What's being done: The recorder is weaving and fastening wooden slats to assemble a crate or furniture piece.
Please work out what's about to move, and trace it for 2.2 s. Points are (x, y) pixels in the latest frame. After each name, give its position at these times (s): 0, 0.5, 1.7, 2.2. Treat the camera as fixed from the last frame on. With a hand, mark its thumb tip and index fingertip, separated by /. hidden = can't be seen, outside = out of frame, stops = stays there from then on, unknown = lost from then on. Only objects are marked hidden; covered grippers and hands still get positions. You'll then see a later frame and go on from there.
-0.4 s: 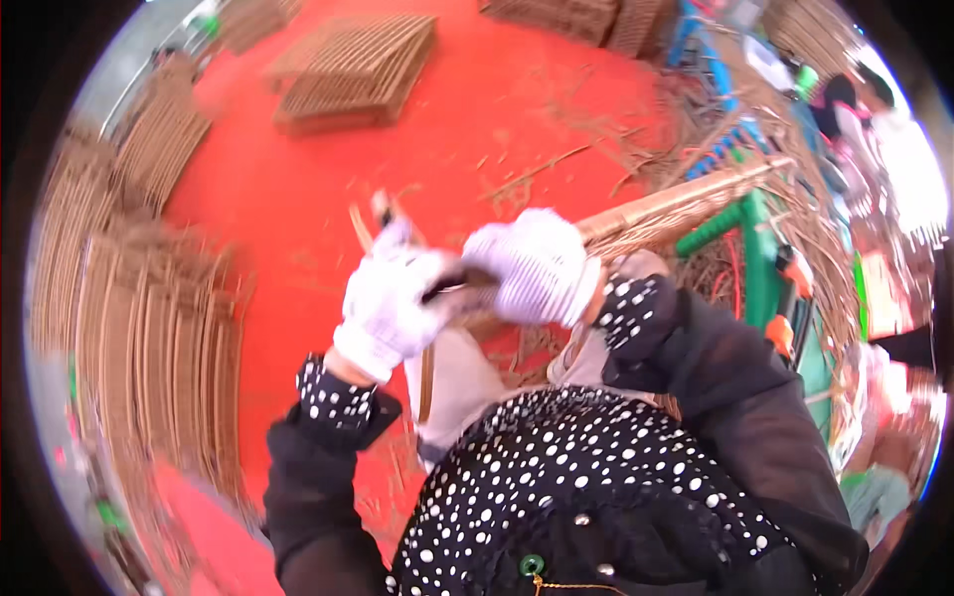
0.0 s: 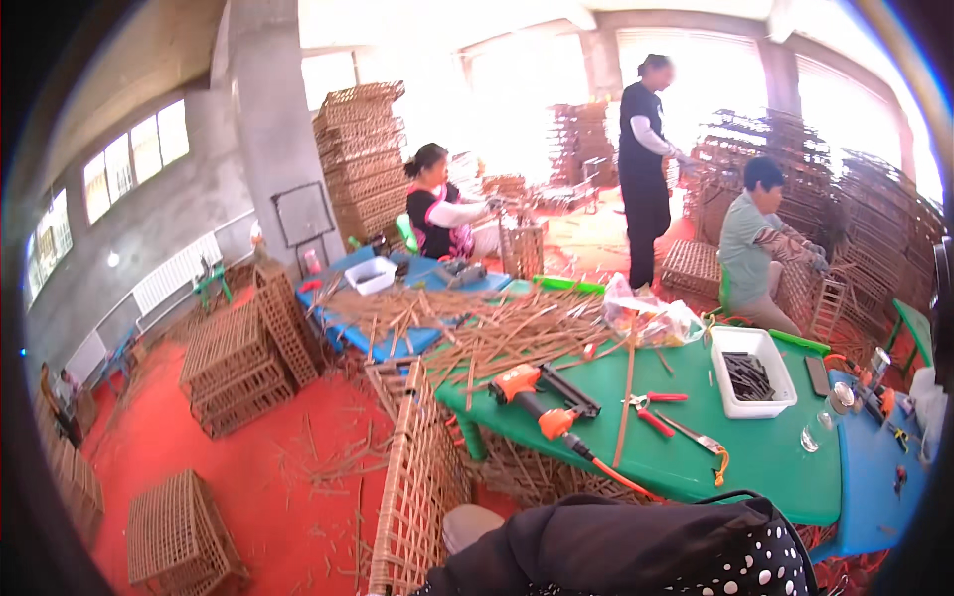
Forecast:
woven slat crate: (417, 492) (417, 481) (415, 525) (413, 527)
long thin brown slat: (628, 395) (628, 395) (614, 382) (634, 360)
right hand: outside outside (605, 433)/(611, 427) (680, 382)/(676, 374)

